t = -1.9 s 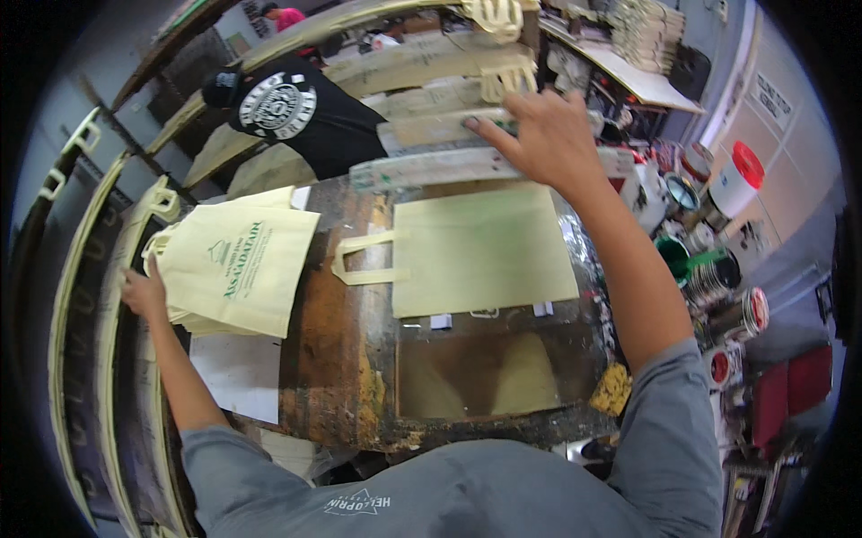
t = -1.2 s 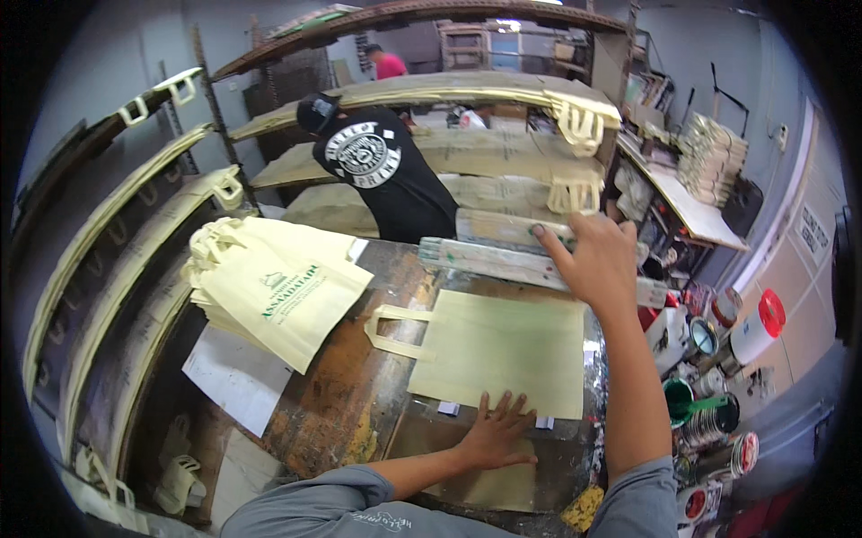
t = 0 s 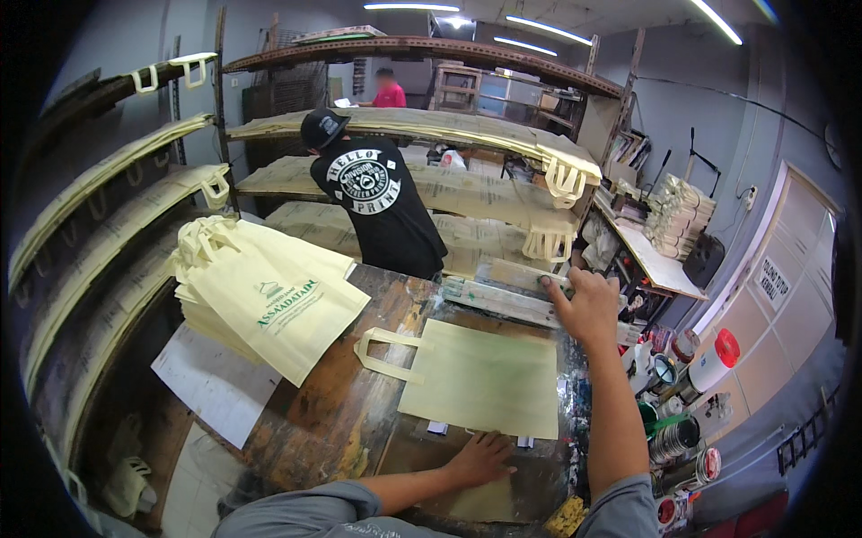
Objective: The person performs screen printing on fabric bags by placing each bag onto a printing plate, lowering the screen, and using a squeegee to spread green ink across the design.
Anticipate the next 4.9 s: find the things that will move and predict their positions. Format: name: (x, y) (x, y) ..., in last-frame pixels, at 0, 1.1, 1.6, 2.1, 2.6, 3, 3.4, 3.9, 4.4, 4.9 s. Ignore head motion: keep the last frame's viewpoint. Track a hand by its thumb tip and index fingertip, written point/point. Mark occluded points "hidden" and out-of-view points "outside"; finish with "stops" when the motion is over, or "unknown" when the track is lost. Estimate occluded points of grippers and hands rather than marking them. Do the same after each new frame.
screen printing frame with green ink: (519, 305) (499, 362) (497, 362) (501, 367) (501, 371) stops
wooden squeegee: (523, 277) (495, 387) (503, 377) (500, 369) (485, 405) (492, 368) (490, 317) (498, 319) (490, 398) (477, 431)
cream fabric tote bag: (485, 378) (422, 354) stops
left hand: (512, 471)/(511, 446) (449, 441)/(417, 397) (449, 440)/(418, 394) (446, 437)/(411, 393) (441, 443)/(412, 396) (439, 453)/(411, 403) (436, 444)/(411, 404) (501, 321)/(478, 308) (488, 405)/(462, 390) (441, 442)/(422, 400)
right hand: (545, 284)/(567, 280) (522, 410)/(530, 385) (536, 399)/(542, 373) (532, 391)/(542, 367) (514, 425)/(524, 400) (516, 386)/(519, 363) (512, 335)/(515, 311) (515, 335)/(518, 311) (514, 415)/(513, 392) (495, 446)/(509, 428)

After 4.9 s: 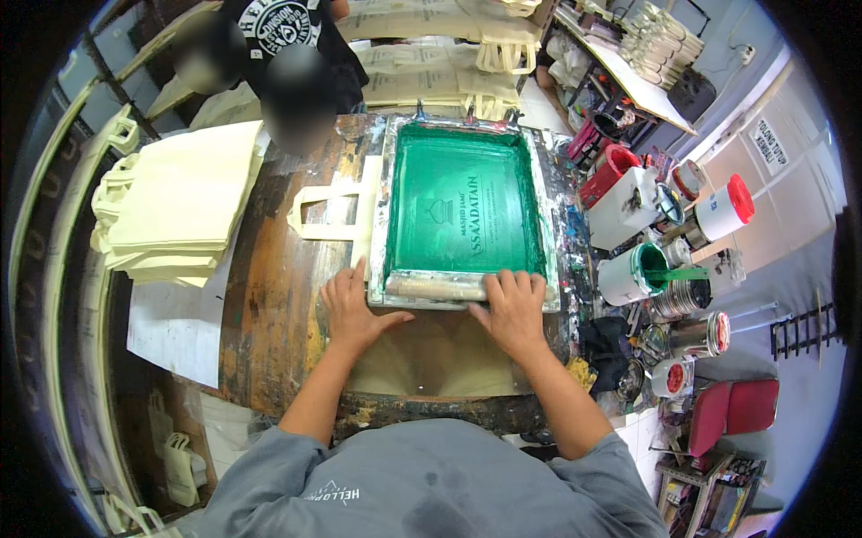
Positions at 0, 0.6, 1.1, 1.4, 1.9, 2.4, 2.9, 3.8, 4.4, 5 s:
screen printing frame with green ink: (462, 213) (457, 150) (448, 139) (440, 134) (443, 124) (451, 123) (447, 132) (459, 132) (467, 119) (466, 98)
wooden squeegee: (451, 286) (464, 108) (481, 100) (469, 93) (461, 83) (478, 84) (469, 93) (467, 96) (470, 82) (462, 55)
cream fabric tote bag: (364, 213) (364, 213) (454, 217) (396, 197) (278, 3) stops
small bunch of cream tote bags: hidden hidden hidden hidden hidden hidden hidden (175, 181) (186, 175) (173, 117)
left hand: (411, 308)/(376, 261) (409, 226)/(345, 183) (378, 230)/(359, 212) (305, 146)/(302, 134) (152, 180)/(124, 187) (246, 225)/(223, 216) (238, 225)/(217, 215) (219, 226)/(219, 214) (173, 222)/(176, 213) (154, 135)/(157, 121)
right hand: (477, 303)/(489, 278) (504, 127)/(543, 116) (506, 107)/(548, 108) (509, 101)/(547, 102) (515, 93)/(546, 86) (524, 90)/(555, 85) (514, 99)/(553, 103) (491, 104)/(532, 107) (503, 86)/(538, 83) (505, 54)/(547, 70)

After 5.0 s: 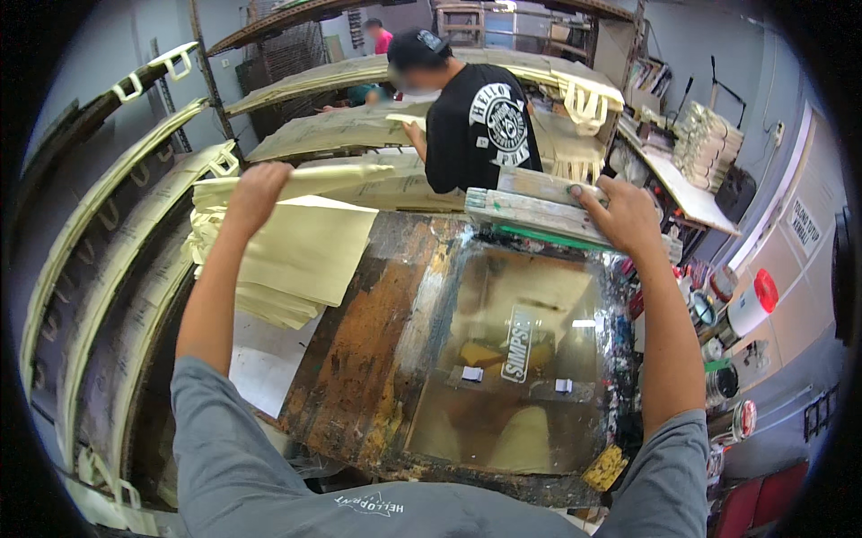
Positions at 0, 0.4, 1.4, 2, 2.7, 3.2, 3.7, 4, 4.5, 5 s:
screen printing frame with green ink: (545, 222) (545, 221) (545, 229) (542, 229) (535, 216) (557, 233) (544, 235) (538, 232) (553, 232) (540, 313)
wooden squeegee: (545, 187) (551, 192) (549, 200) (545, 199) (543, 186) (548, 191) (549, 195) (549, 197) (550, 201) (532, 288)
small bunch of cream tote bags: (303, 179) (417, 290) (519, 297) (513, 301) (514, 304) (522, 311) (523, 322) (522, 324) (518, 328) (455, 290)
left hand: (282, 186)/(287, 176) (431, 336)/(440, 326) (527, 348)/(538, 336) (521, 359)/(523, 342) (512, 361)/(518, 353) (509, 368)/(514, 361) (524, 315)/(519, 300) (536, 294)/(530, 255) (533, 306)/(529, 260) (474, 343)/(448, 302)
right hand: (576, 190)/(605, 201) (569, 198)/(595, 197) (573, 207)/(602, 213) (568, 204)/(601, 213) (572, 195)/(604, 200) (567, 195)/(596, 192) (565, 192)/(584, 178) (560, 189)/(584, 200) (563, 190)/(591, 206) (562, 310)/(576, 278)

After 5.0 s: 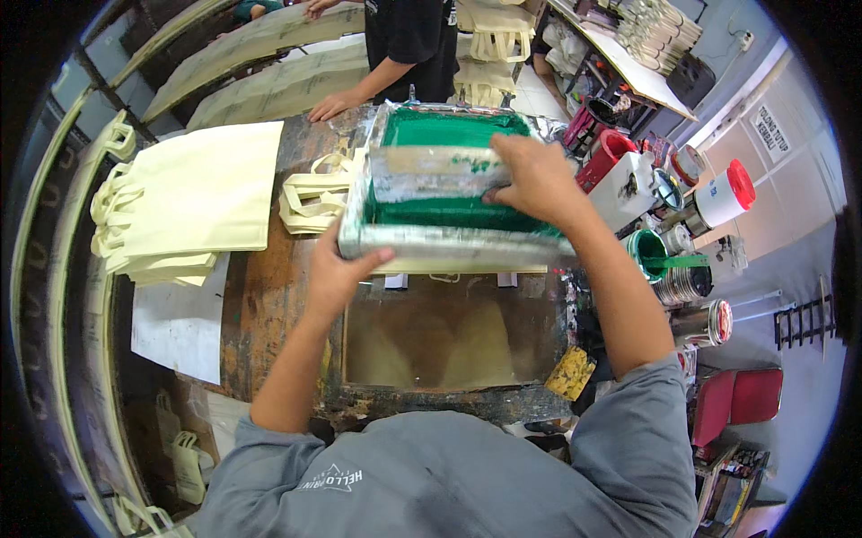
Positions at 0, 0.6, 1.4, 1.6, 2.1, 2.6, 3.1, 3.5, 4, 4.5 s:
screen printing frame with green ink: (458, 202) (455, 206) (456, 203) (456, 203) (456, 203) (460, 200) (452, 143) (458, 123) (464, 104) (453, 127)
wooden squeegee: (444, 172) (446, 183) (446, 149) (443, 150) (454, 244) (452, 272) (441, 98) (454, 82) (440, 61) (444, 85)
small bunch of cream tote bags: (337, 199) (337, 199) (337, 199) (337, 199) (337, 199) (337, 199) (337, 199) (337, 199) (453, 212) (343, 190)
cream fabric tote bag: hidden hidden hidden hidden hidden hidden (444, 216) (407, 189) (263, 183) (263, 183)
cream fabric tote bag: hidden hidden hidden hidden hidden hidden hidden hidden (444, 213) (321, 196)
left hand: (384, 251)/(348, 208) (399, 314)/(358, 265) (446, 151)/(412, 142) (444, 155)/(410, 147) (452, 251)/(415, 237) (389, 301)/(351, 262) (349, 251)/(335, 254) (288, 138)/(281, 145) (456, 263)/(431, 216) (436, 252)/(394, 196)
right hand: (488, 194)/(500, 153) (475, 197)/(478, 174) (473, 164)/(470, 139) (472, 165)/(468, 142) (481, 256)/(483, 230) (465, 294)/(486, 261) (472, 102)/(523, 103) (476, 85)/(520, 82) (459, 54)/(514, 80) (465, 90)/(516, 93)

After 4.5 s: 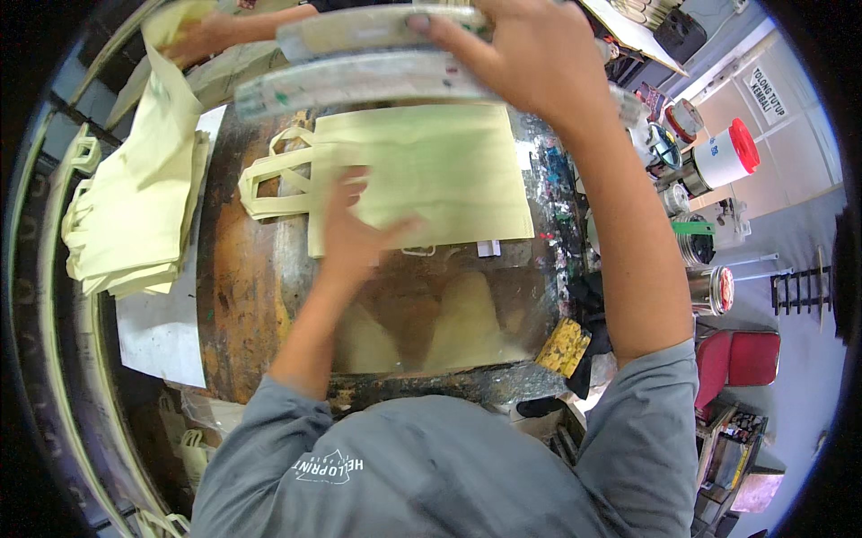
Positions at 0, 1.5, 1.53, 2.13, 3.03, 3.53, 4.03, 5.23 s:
screen printing frame with green ink: (404, 78) (421, 163) (421, 163) (421, 163) (392, 96) (405, 79) (372, 66) (429, 169)
wooden squeegee: (391, 30) (412, 96) (410, 97) (420, 201) (386, 40) (384, 26) hidden (413, 88)
small bunch of cream tote bags: (420, 182) (420, 182) (420, 182) (420, 182) (420, 182) (420, 182) (411, 181) (315, 185)
cream fabric tote bag: (420, 178) (420, 178) (420, 178) (420, 178) (408, 184) (221, 165) (213, 178) (213, 178)
cream fabric tote bag: hidden hidden hidden hidden hidden (418, 178) (410, 178) (319, 185)
left hand: (406, 223)/(355, 165) (409, 99)/(373, 94) (408, 103)/(372, 100) (416, 227)/(382, 190) (312, 222)/(303, 229) (105, 190)/(91, 196) (487, 285)/(461, 214) (370, 296)/(310, 243)
right hand: (414, 32)/(485, 33) (443, 109)/(439, 85) (444, 113)/(440, 89) (453, 217)/(452, 186) (426, 51)/(483, 33) (398, 35)/(459, 13) (397, 5)/(474, 17) (451, 103)/(448, 72)

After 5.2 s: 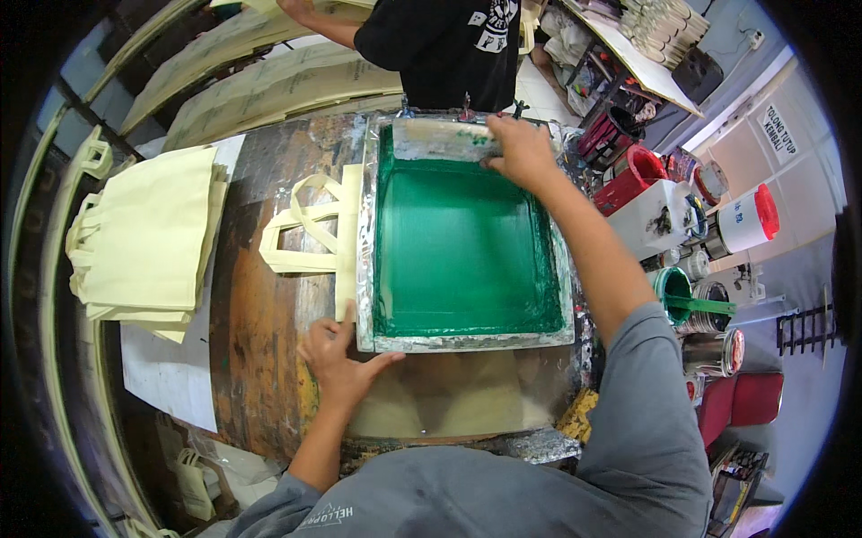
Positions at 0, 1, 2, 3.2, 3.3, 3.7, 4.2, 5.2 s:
screen printing frame with green ink: (465, 235) (464, 235) (449, 166) (472, 110) (470, 116) (450, 229) (460, 232) (463, 253)
wooden squeegee: (451, 141) (453, 290) (462, 105) (448, 59) (440, 67) (455, 187) (454, 294) (446, 154)
small bunch of cream tote bags: (343, 239) (343, 239) (343, 239) (460, 242) (459, 247) (339, 246) stops
cream fabric tote bag: (346, 239) (346, 239) (450, 248) (248, 272) (248, 272) (248, 272) hidden hidden
left hand: (396, 362)/(336, 304) (441, 298)/(405, 290) (346, 286)/(335, 288) (506, 365)/(494, 291) (507, 368)/(495, 295) (398, 291)/(343, 212) (408, 359)/(352, 302) (440, 157)/(406, 148)
right hand: (490, 161)/(489, 128) (492, 303)/(490, 274) (502, 122)/(568, 109) (470, 26)/(564, 90) (482, 36)/(567, 88) (494, 216)/(534, 176) (493, 303)/(488, 278) (470, 171)/(473, 142)

